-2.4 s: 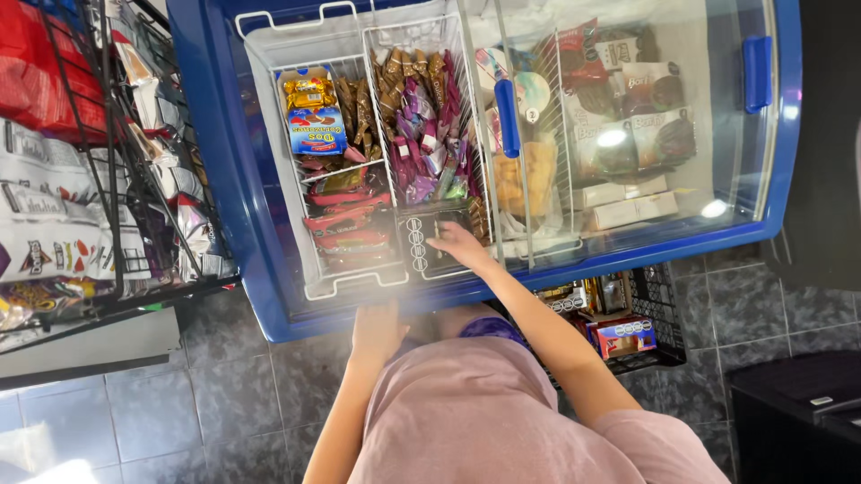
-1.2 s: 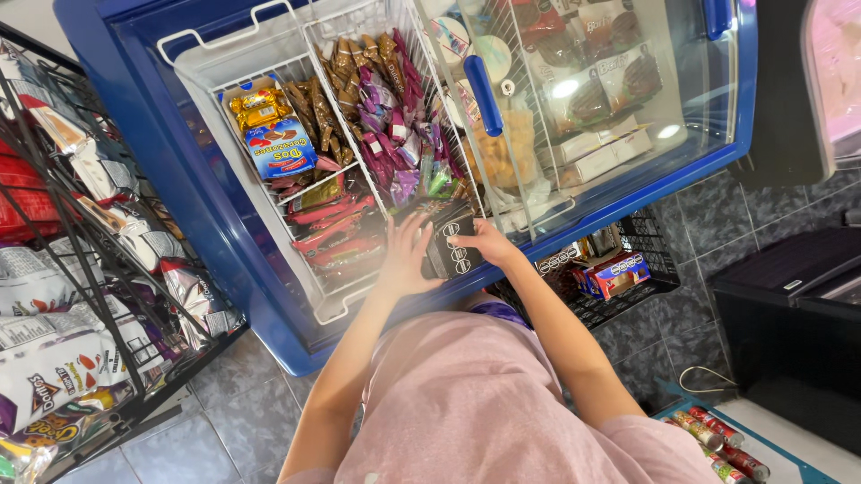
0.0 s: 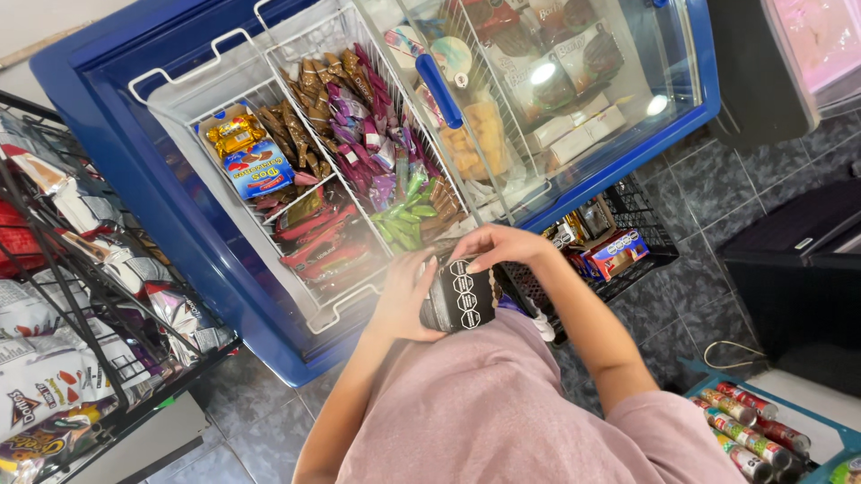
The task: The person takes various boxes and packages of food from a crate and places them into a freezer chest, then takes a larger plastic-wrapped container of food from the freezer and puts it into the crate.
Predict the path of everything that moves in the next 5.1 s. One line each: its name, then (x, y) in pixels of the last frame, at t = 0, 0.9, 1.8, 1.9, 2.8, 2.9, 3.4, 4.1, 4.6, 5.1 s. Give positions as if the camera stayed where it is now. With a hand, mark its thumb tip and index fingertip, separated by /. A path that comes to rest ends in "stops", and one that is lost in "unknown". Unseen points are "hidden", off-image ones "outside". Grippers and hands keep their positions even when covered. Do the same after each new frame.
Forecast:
black Rocklets candy box: (457, 289) (460, 296) (454, 285) (438, 281) (408, 287) (409, 282) (444, 248) (453, 277) (449, 280) (455, 287)
left hand: (456, 340)/(440, 266) (459, 350)/(447, 272) (459, 337)/(424, 260) (450, 330)/(404, 255) (347, 284)/(362, 216) (381, 304)/(394, 231) (421, 327)/(401, 235) (452, 320)/(428, 241) (452, 324)/(432, 251) (453, 332)/(441, 259)
right hand: (464, 284)/(449, 272) (443, 304)/(447, 292) (467, 274)/(447, 273) (470, 274)/(437, 250) (391, 219)/(383, 195) (419, 189)/(385, 181) (422, 201)/(407, 207) (436, 281)/(433, 254) (434, 283)/(440, 266) (448, 288)/(449, 270)

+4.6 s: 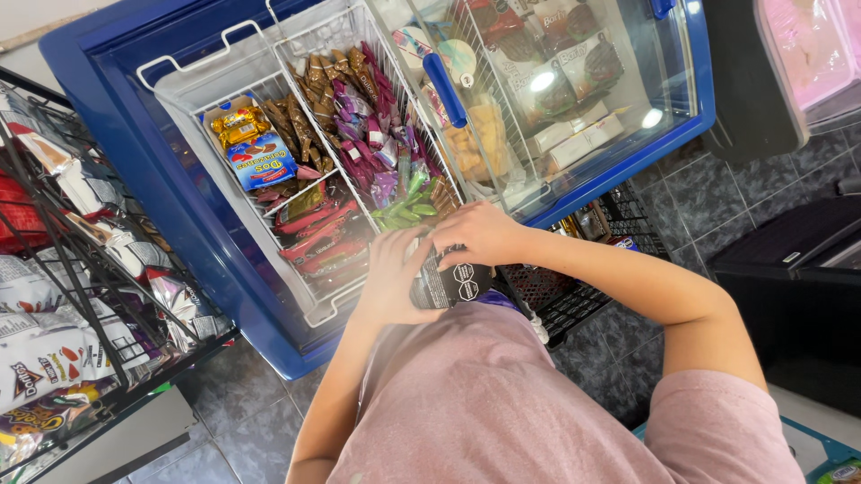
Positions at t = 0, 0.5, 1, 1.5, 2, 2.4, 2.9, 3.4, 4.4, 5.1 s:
black Rocklets candy box: (451, 274) (456, 281) (461, 285) (458, 286) (460, 283) (464, 286) (450, 276) (450, 275) (445, 262) (451, 268)
left hand: (452, 318)/(435, 244) (453, 326)/(444, 253) (465, 327)/(458, 257) (465, 326)/(459, 258) (469, 329)/(468, 256) (476, 328)/(474, 255) (465, 327)/(453, 247) (465, 323)/(453, 247) (457, 306)/(448, 236) (463, 315)/(463, 249)
right hand: (436, 276)/(442, 260) (449, 282)/(450, 264) (459, 292)/(458, 279) (456, 288)/(470, 281) (480, 300)/(478, 279) (489, 310)/(492, 283) (465, 308)/(465, 280) (463, 306)/(468, 282) (446, 277)/(466, 276) (459, 295)/(471, 279)

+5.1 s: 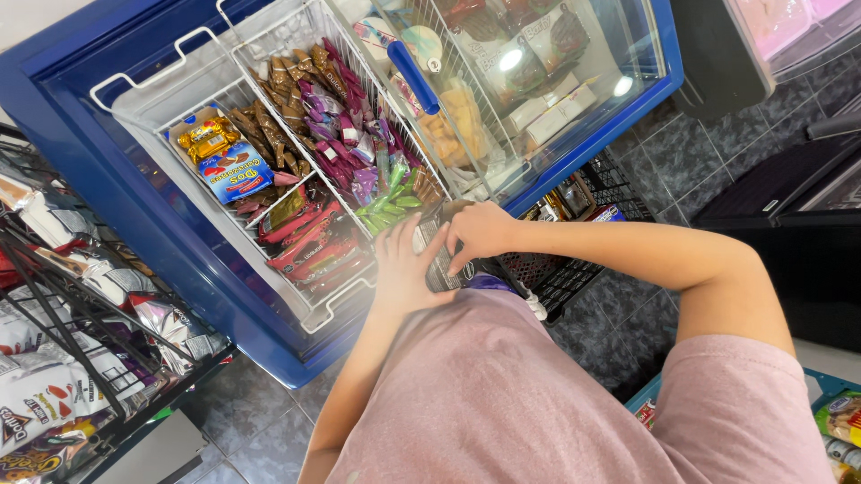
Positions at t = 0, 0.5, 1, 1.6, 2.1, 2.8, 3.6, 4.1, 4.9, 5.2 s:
black Rocklets candy box: (440, 255) (433, 250) (431, 251) (442, 254) (438, 251) (421, 240) (406, 257) (502, 269) (577, 283) (586, 277)
black cardboard box lid: hidden hidden hidden hidden (483, 205) (492, 208) (512, 220) (577, 340) (551, 358) (564, 306)
left hand: (458, 301)/(449, 234) (456, 292)/(441, 233) (453, 291)/(436, 228) (462, 297)/(443, 231) (462, 296)/(448, 233) (439, 281)/(419, 218) (407, 306)/(374, 271) (475, 334)/(460, 276) (470, 268)/(497, 238) (473, 255)/(491, 238)
right hand: (451, 282)/(462, 264) (439, 267)/(456, 259) (456, 280)/(456, 255) (454, 270)/(448, 247) (458, 280)/(461, 260) (453, 269)/(468, 266) (544, 206)/(535, 210) (546, 279)/(536, 248) (568, 313)/(562, 319) (563, 284)/(559, 288)

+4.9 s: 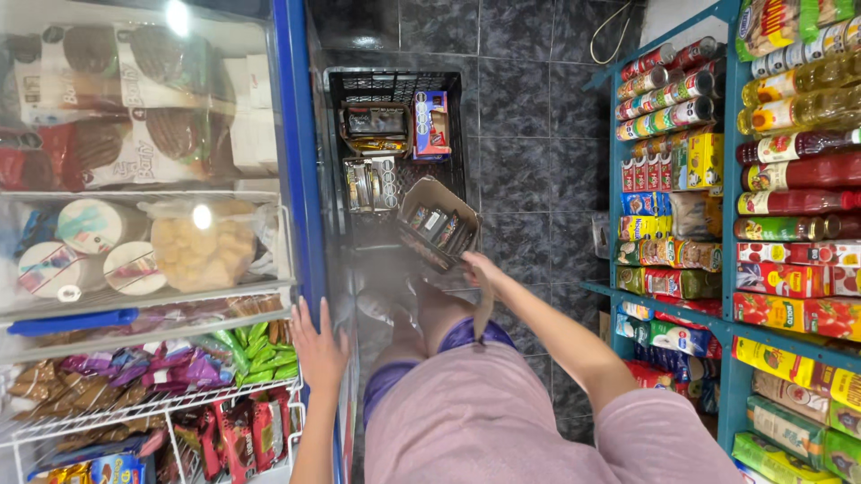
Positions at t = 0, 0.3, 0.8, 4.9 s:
black Rocklets candy box: (439, 223) (447, 198) (390, 144) (357, 109)
black cardboard box lid: (483, 302) (456, 239) hidden (450, 150)
white box of chocolate bars: (370, 184) (370, 184) hidden (425, 106)
right hand: (458, 254)/(460, 261) (438, 224)/(438, 232) (383, 172)/(380, 176) (437, 119)/(463, 131)

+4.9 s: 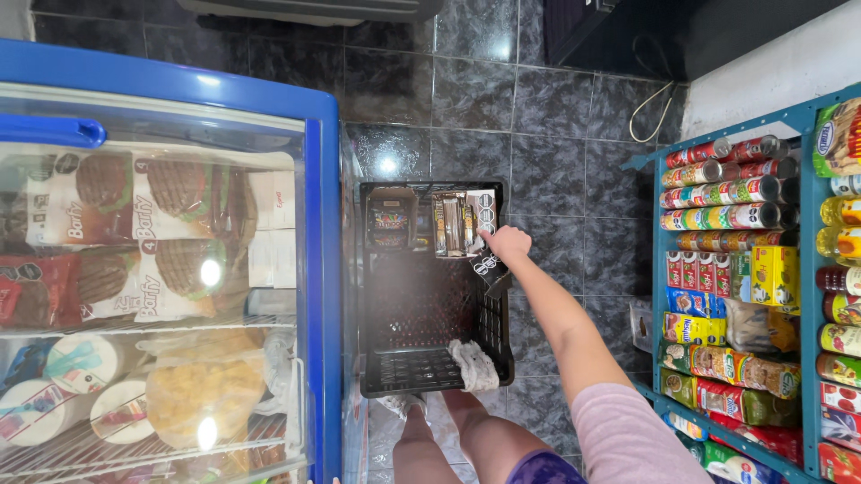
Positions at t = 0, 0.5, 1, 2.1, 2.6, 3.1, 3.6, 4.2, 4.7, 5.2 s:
black cardboard box lid: (490, 269) (500, 309) (496, 297) (410, 408) outside outside (406, 304) hidden hidden hidden
right hand: (477, 237)/(504, 247) (477, 273)/(482, 273) (472, 264)/(474, 241) (427, 375)/(412, 389) (383, 455)/(367, 446) outside (427, 309)/(432, 307) (418, 437)/(436, 444) (408, 449)/(410, 433) outside/(390, 469)

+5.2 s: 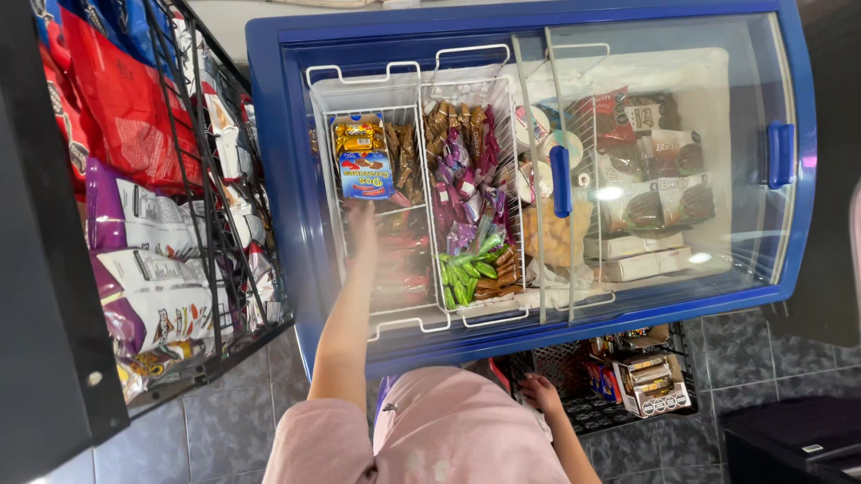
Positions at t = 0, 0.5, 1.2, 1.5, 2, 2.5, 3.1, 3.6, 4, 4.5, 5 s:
blue Dos Corazones box of gold-wrapped chocolates: (362, 156) (363, 152) (363, 155) (365, 165) (367, 172) (375, 172) (522, 288) (531, 356) (527, 364) (520, 358) (512, 350)
left hand: (374, 202)/(373, 202) (369, 182)/(373, 190) (355, 188)/(332, 165) (366, 207)/(347, 182) (368, 200)/(338, 185) (377, 198)/(356, 195) (497, 338)/(497, 330) (498, 398)/(511, 407) (496, 404)/(516, 406) (499, 407)/(523, 412) (486, 397)/(492, 395)
right hand: (526, 376)/(523, 374) (515, 382)/(510, 381) (467, 339)/(465, 340) (416, 226)/(409, 192) (375, 166)/(381, 166) (405, 179)/(404, 180) (543, 320)/(541, 307) (556, 391)/(564, 371) (554, 402)/(561, 382) (547, 401)/(552, 383) (547, 396)/(550, 378)

